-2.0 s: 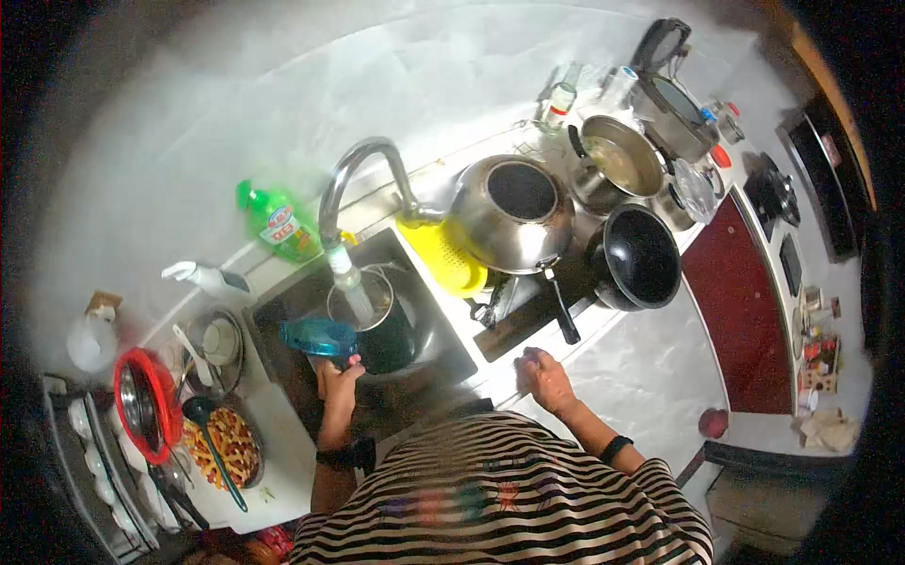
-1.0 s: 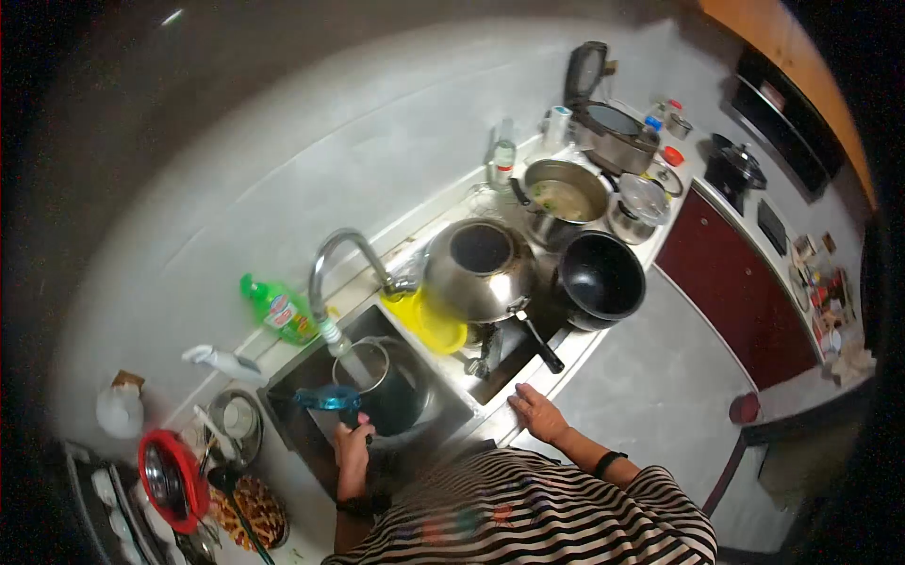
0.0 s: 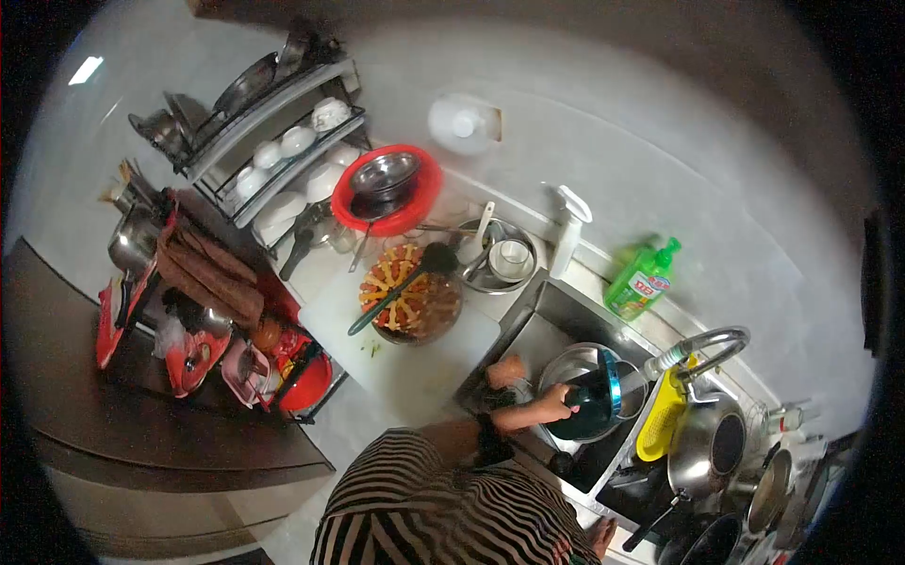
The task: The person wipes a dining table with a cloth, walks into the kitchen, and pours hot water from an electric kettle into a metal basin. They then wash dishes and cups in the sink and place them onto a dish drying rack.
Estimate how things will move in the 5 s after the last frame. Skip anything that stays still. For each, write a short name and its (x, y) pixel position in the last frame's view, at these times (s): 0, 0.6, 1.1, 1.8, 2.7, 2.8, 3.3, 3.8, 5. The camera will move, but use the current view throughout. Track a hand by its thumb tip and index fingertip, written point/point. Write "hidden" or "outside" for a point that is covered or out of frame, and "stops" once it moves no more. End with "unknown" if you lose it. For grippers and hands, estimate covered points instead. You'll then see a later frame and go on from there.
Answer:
right hand: (589, 531)/(604, 519) (587, 534)/(605, 519) (600, 524)/(617, 517) (590, 535)/(607, 518) (598, 534)/(612, 516) (600, 531)/(613, 516) (601, 532)/(613, 517) (598, 533)/(613, 516) (628, 407)/(610, 405)

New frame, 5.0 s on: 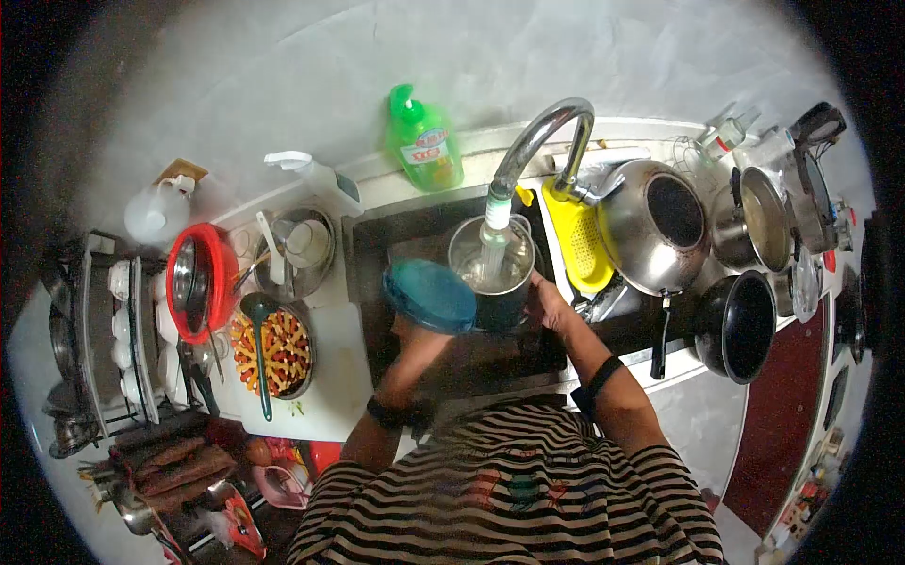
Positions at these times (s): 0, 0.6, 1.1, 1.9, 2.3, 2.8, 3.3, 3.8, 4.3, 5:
dark green electric kettle: (488, 275) (492, 274) (494, 266) (496, 267) (497, 268) (495, 272) (489, 284) (491, 287) (497, 294) (492, 288)
left hand: (459, 327)/(449, 301) (458, 311)/(452, 292) (458, 310)/(448, 290) (470, 309)/(463, 289) (474, 317)/(467, 291) (468, 319)/(464, 292) (465, 331)/(457, 299) (463, 330)/(461, 306) (478, 336)/(461, 314) (474, 328)/(466, 313)
right hand: (527, 266)/(512, 273) (536, 262)/(521, 261) (524, 340)/(510, 319) (507, 331)/(512, 329) (494, 315)/(503, 336) (531, 340)/(531, 333) (633, 278)/(589, 274) (645, 289)/(606, 277) (655, 318)/(640, 303) (636, 189)/(637, 183)

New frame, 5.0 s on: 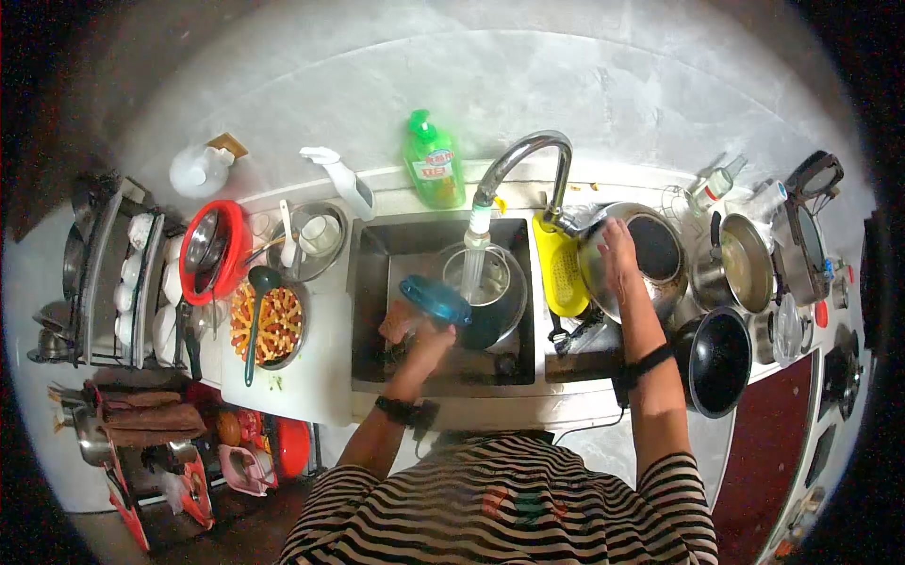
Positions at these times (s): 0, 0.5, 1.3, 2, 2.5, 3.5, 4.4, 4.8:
dark green electric kettle: (474, 297) (459, 307) (428, 346) (679, 460) (761, 442) (827, 265) (812, 259) (808, 262)
left hand: (452, 330)/(447, 316) (425, 345)/(424, 327) (402, 384)/(403, 374) (692, 507)/(701, 496) (787, 450)/(792, 440) (847, 295)/(849, 289) (837, 278)/(839, 273) (835, 285)/(836, 280)
right hand: (611, 220)/(617, 219) (607, 214)/(609, 218) (589, 389)/(584, 374) (708, 532)/(707, 523) (669, 552)/(663, 553) (775, 463)/(773, 461) (799, 423)/(797, 421) (798, 427)/(796, 425)

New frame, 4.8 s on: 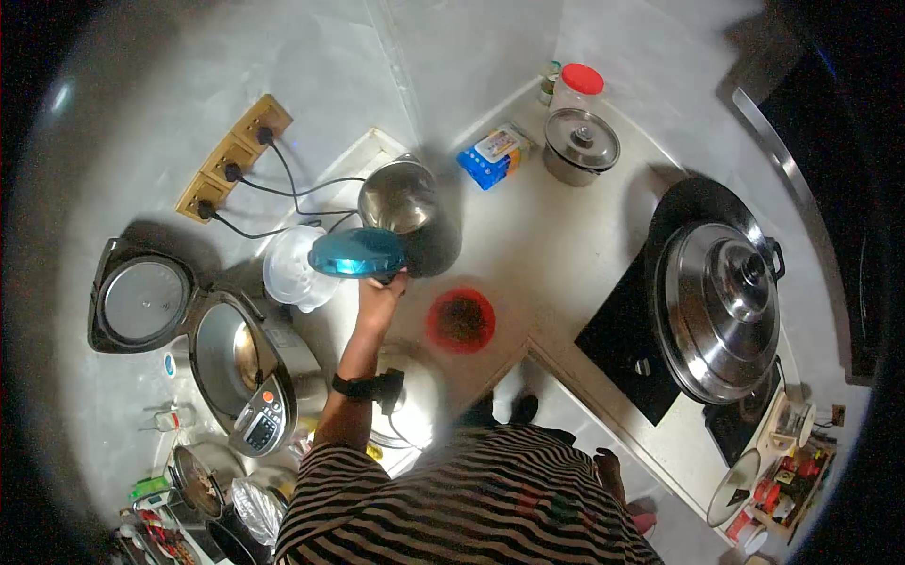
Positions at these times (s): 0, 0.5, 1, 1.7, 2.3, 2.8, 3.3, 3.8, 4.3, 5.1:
small steel pot lid: (738, 282) (738, 282) (739, 279) (780, 324) outside outside outside outside outside (193, 544)
left hand: (405, 277)/(399, 264) (393, 238)/(378, 203) (424, 362)/(403, 324) (494, 543)/(488, 536) outside outside outside outside outside (193, 562)/(194, 557)
right hand: (594, 458)/(595, 449) (586, 444)/(591, 431) (755, 273)/(768, 256) (803, 353)/(797, 331) outside outside outside (203, 549)/(204, 551) (193, 519)/(197, 522) (195, 541)/(198, 537)

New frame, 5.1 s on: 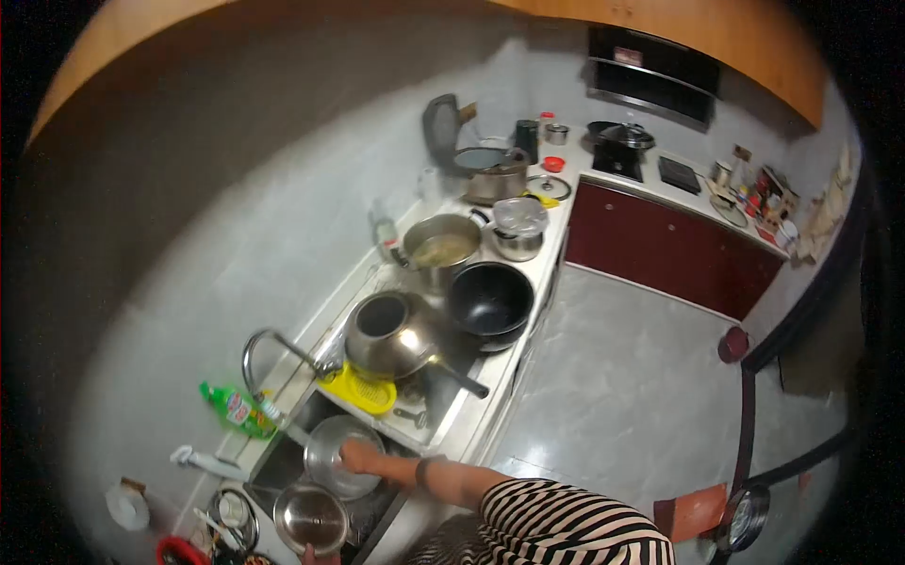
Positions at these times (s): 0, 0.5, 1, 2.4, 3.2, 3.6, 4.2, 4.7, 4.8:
small steel pot lid: (311, 518) (368, 483) (401, 529) (508, 243) (530, 201) (538, 199) (542, 195) (556, 220) (564, 230)
left hand: (312, 549)/(313, 538) (375, 524)/(379, 510) (420, 559)/(415, 545) (507, 235)/(502, 239) (543, 196)/(537, 200) (551, 194)/(545, 199) (555, 190)/(551, 195) (571, 219)/(566, 223) (581, 230)/(577, 234)
right hand: (339, 467)/(348, 460) (478, 448)/(464, 449) (504, 439)/(492, 439) (575, 153)/(571, 158) (532, 126)/(529, 132) (530, 128)/(529, 135) (530, 126)/(527, 132) (548, 192)/(539, 188) (546, 213)/(536, 208)

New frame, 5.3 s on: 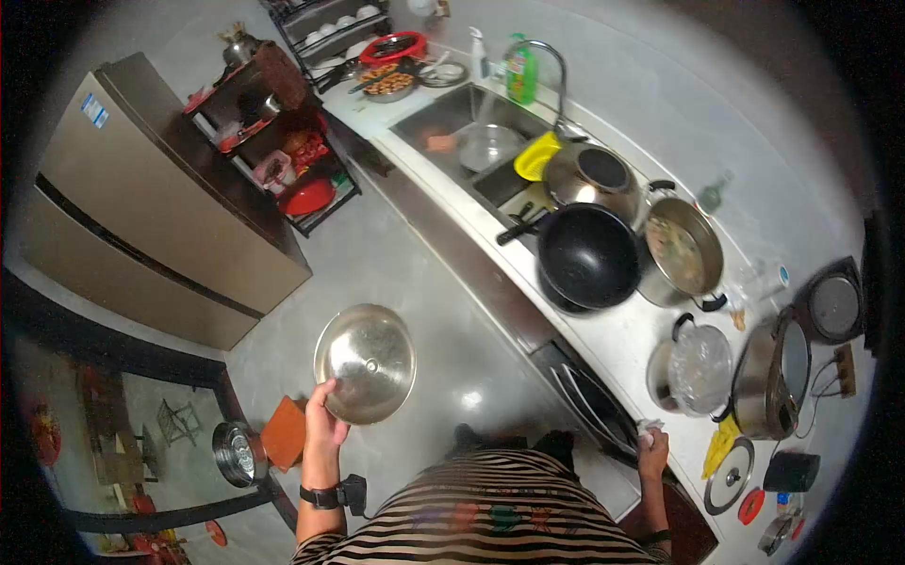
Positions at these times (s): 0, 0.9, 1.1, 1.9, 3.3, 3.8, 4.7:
small steel pot lid: (365, 363) (318, 169) (342, 130) (381, 112) (388, 99) stops
pink and white cloth: (649, 432) (416, 147) (399, 145) (411, 148) stops
round metal basin: (488, 148) (488, 148) (488, 148) (488, 135) (503, 165) (496, 160) (494, 172)
left hand: (332, 383)/(343, 375) (296, 180)/(305, 183) (322, 137)/(328, 139) (362, 112)/(367, 111) (359, 112)/(373, 119) (399, 110)/(405, 114) (365, 81)/(370, 79)
right hand: (637, 439)/(644, 430) (410, 147)/(407, 137) (394, 137)/(391, 127) (505, 133)/(505, 134) (485, 174)/(493, 175) (467, 174)/(473, 175) (486, 179)/(485, 179)

